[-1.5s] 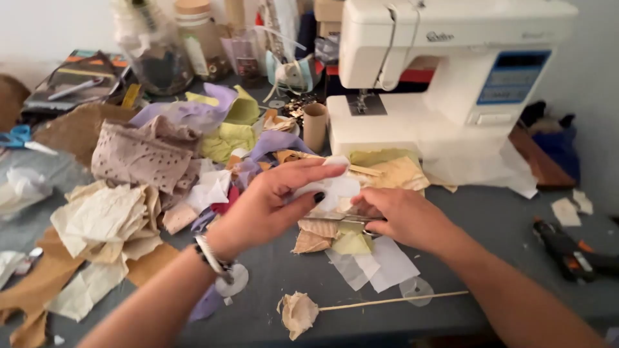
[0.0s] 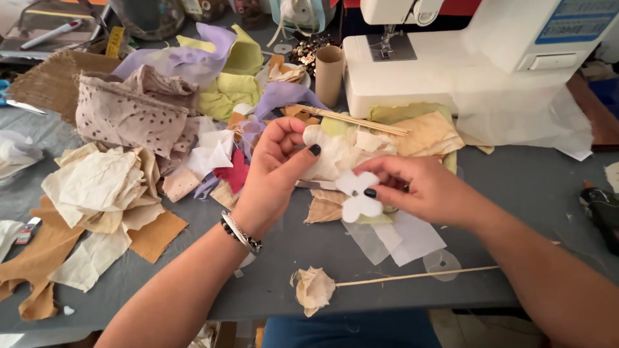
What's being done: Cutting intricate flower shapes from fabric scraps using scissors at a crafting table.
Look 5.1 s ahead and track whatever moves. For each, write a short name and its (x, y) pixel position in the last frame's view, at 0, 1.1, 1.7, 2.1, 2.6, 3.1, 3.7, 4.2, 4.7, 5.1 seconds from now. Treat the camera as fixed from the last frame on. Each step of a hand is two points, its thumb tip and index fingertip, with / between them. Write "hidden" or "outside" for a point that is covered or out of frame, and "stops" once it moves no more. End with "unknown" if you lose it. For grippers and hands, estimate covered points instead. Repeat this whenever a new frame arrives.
silver scissors: hidden (365, 186) (432, 93) (369, 179) (352, 177) (349, 170) (350, 171) (396, 146) (389, 127) (387, 146)
beige fabric flower cutout: (327, 153) (323, 189) (336, 176) (316, 170) (313, 169) (314, 166) (309, 163) (315, 167) (297, 154) (316, 167)
white flower template: (359, 195) (336, 187) (338, 197) (335, 197) (325, 204) (324, 206) (318, 200) (334, 183) (360, 190) (352, 193)
left hand: (315, 150)/(303, 130) (347, 225)/(354, 214) (341, 185)/(346, 172) (334, 166)/(334, 171) (327, 160)/(327, 167) (322, 157)/(326, 160) (315, 155)/(322, 158) (331, 153)/(333, 150) (291, 129)/(299, 127) (331, 162)/(313, 143)
right hand: (374, 192)/(361, 173) (387, 195)/(369, 173) (402, 158)/(406, 144) (365, 235)/(355, 191) (350, 235)/(359, 209) (346, 229)/(358, 209) (345, 226)/(362, 211) (351, 205)/(365, 160) (365, 174)/(378, 161) (353, 203)/(359, 176)

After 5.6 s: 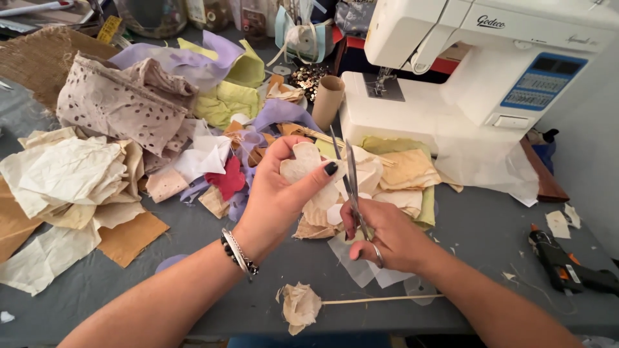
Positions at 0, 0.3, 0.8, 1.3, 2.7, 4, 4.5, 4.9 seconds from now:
silver scissors: (353, 195) (350, 194) (349, 194) (348, 193) (357, 198) (431, 149) (419, 156) (423, 153)
beige fabric flower cutout: (311, 172) (309, 173) (307, 174) (305, 173) (306, 163) (357, 164) (367, 185) (369, 189)
left hand: (331, 167)/(312, 147) (326, 167)/(307, 152) (324, 168)/(304, 156) (321, 166)/(302, 154) (320, 167)/(310, 143) (343, 160)/(352, 155) (357, 184)/(369, 175) (342, 199)/(363, 194)
right hand: (348, 259)/(348, 229) (343, 255)/(345, 229) (337, 253)/(345, 230) (334, 252)/(345, 228) (347, 246)/(364, 235) (383, 181)/(393, 165) (377, 200)/(385, 186) (380, 195)/(384, 185)

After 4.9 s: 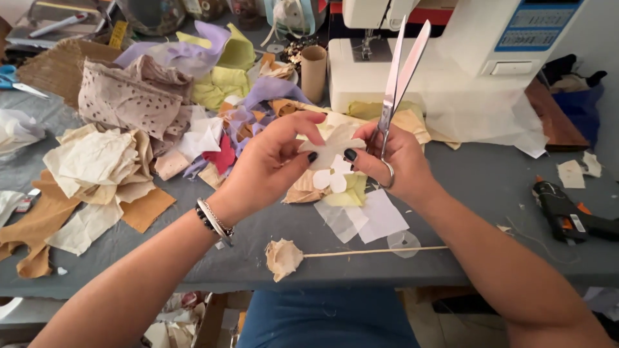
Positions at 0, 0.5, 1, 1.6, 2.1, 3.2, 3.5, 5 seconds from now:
silver scissors: (389, 108) (381, 115) (363, 131) (344, 159) (388, 133) (396, 121) (405, 124) (352, 147)
beige fabric flower cutout: (334, 148) (333, 145) (303, 116) (318, 113) (325, 160) (331, 138) (331, 138) (307, 94)
left hand: (305, 158)/(317, 150) (306, 160)/(322, 161) (292, 130)/(302, 93) (312, 133)/(296, 93) (313, 172)/(324, 149) (307, 136)/(324, 105) (307, 139)/(329, 105) (292, 98)/(293, 98)
right hand: (351, 154)/(355, 145) (345, 163)/(351, 148) (345, 171)/(338, 160) (337, 211)/(339, 183) (340, 176)/(344, 132) (348, 154)/(357, 132) (347, 155)/(359, 122) (338, 190)/(337, 182)

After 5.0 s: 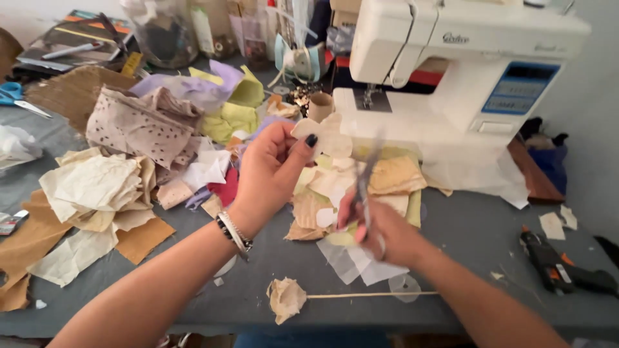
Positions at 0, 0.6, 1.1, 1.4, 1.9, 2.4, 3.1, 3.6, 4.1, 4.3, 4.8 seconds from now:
silver scissors: (364, 189) (357, 187) (352, 186) (347, 185) (403, 222) (485, 261) (459, 254) (433, 248) stops
beige fabric flower cutout: (324, 137) (350, 153) (344, 154) (338, 153) (278, 167) (292, 243) (282, 237) (309, 262) (299, 273) stops
fabric rose on a wooden skewer: (286, 299) (286, 299) (286, 299) (286, 299) (286, 299) (286, 299) (343, 263) (539, 278) (355, 258) (342, 265) (344, 257)
left hand: (310, 140)/(310, 140) (337, 156)/(332, 159) (331, 153)/(327, 157) (328, 153)/(327, 152) (269, 178)/(275, 173) (281, 246)/(282, 228) (269, 235)/(280, 233) (294, 259)/(305, 245) (266, 233)/(279, 223) (293, 181)/(282, 200) (319, 185)/(304, 179)
right hand: (346, 229)/(342, 220) (337, 238)/(347, 224) (334, 230)/(345, 223) (332, 233)/(346, 227) (405, 285)/(404, 246) (518, 288)/(497, 250) (395, 261)/(393, 257) (534, 274)/(537, 261) (418, 268)/(404, 255) (401, 264)/(390, 257) (393, 212)/(388, 216)

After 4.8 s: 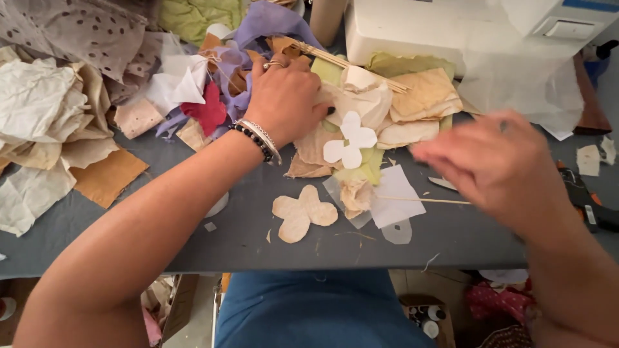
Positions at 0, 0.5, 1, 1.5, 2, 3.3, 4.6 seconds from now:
crumpled cream fabric offcut: (358, 97) (364, 93) (381, 77) (424, 42) (357, 70) (345, 92) (345, 92)
mauve eyelet fabric: (77, 39) (77, 39) (77, 39) (77, 39) (77, 39) (82, 20) (73, 27)
stack of beige fabric squares: (44, 126) (44, 126) (44, 126) (44, 126) (44, 126) (44, 126) (20, 119)
off-white wrinkled fabric square: (31, 100) (31, 100) (31, 100) (31, 100) (31, 100) hidden (7, 100)
left hand: (327, 104)/(306, 96) (357, 55)/(356, 54) (353, 95)/(343, 45) (317, 42)/(326, 37) outside (93, 26)/(107, 32) (48, 154)/(28, 141)
right hand: (427, 149)/(421, 155) (382, 100)/(384, 82) (403, 77)/(421, 69) (463, 37)/(488, 45) (396, 84)/(405, 52) (417, 108)/(416, 100) (394, 112)/(411, 104)

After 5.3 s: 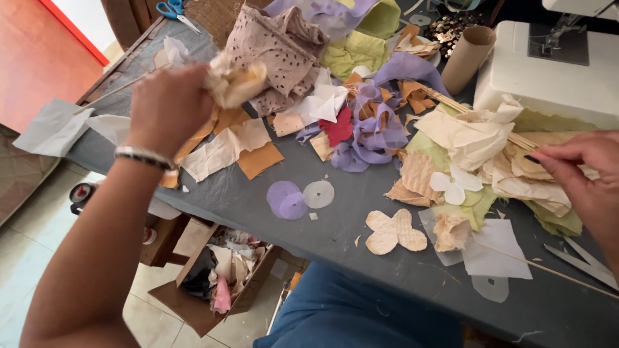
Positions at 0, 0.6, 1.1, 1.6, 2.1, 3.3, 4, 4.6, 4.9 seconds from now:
crumpled cream fabric offcut: (471, 131) (471, 131) (505, 118) (498, 129) (501, 127) (487, 136) (487, 133) (483, 133) (489, 130)
stack of beige fabric squares: (232, 85) (246, 118) (263, 126) (263, 126) (263, 126) (247, 134) (238, 140) (235, 122) (227, 127)
off-white wrinkled fabric square: (213, 72) (237, 116) (247, 116) (247, 116) (247, 116) (224, 124) (296, 84) (308, 109) (308, 109)
bunch of purple and tan scraps: (372, 124) (372, 124) (373, 122) (379, 143) (405, 109) (391, 111) stops
tan fabric scrap: hidden hidden hidden hidden hidden hidden hidden (219, 125) (193, 76)
left hand: (207, 81)/(202, 100) (326, 137)/(332, 118) (364, 130)/(366, 140) (376, 159)/(378, 163) (390, 115)/(405, 121) (209, 135)/(214, 153) (263, 91)/(246, 30) (215, 136)/(226, 125) (166, 72)/(181, 67)
right hand: (533, 158)/(544, 148) (552, 144)/(527, 129) (502, 168)/(500, 142) (504, 166)/(498, 147) (505, 166)/(495, 155) (491, 161)/(487, 146) (489, 161)/(486, 147) (485, 158)/(483, 148) (491, 157)/(483, 147)

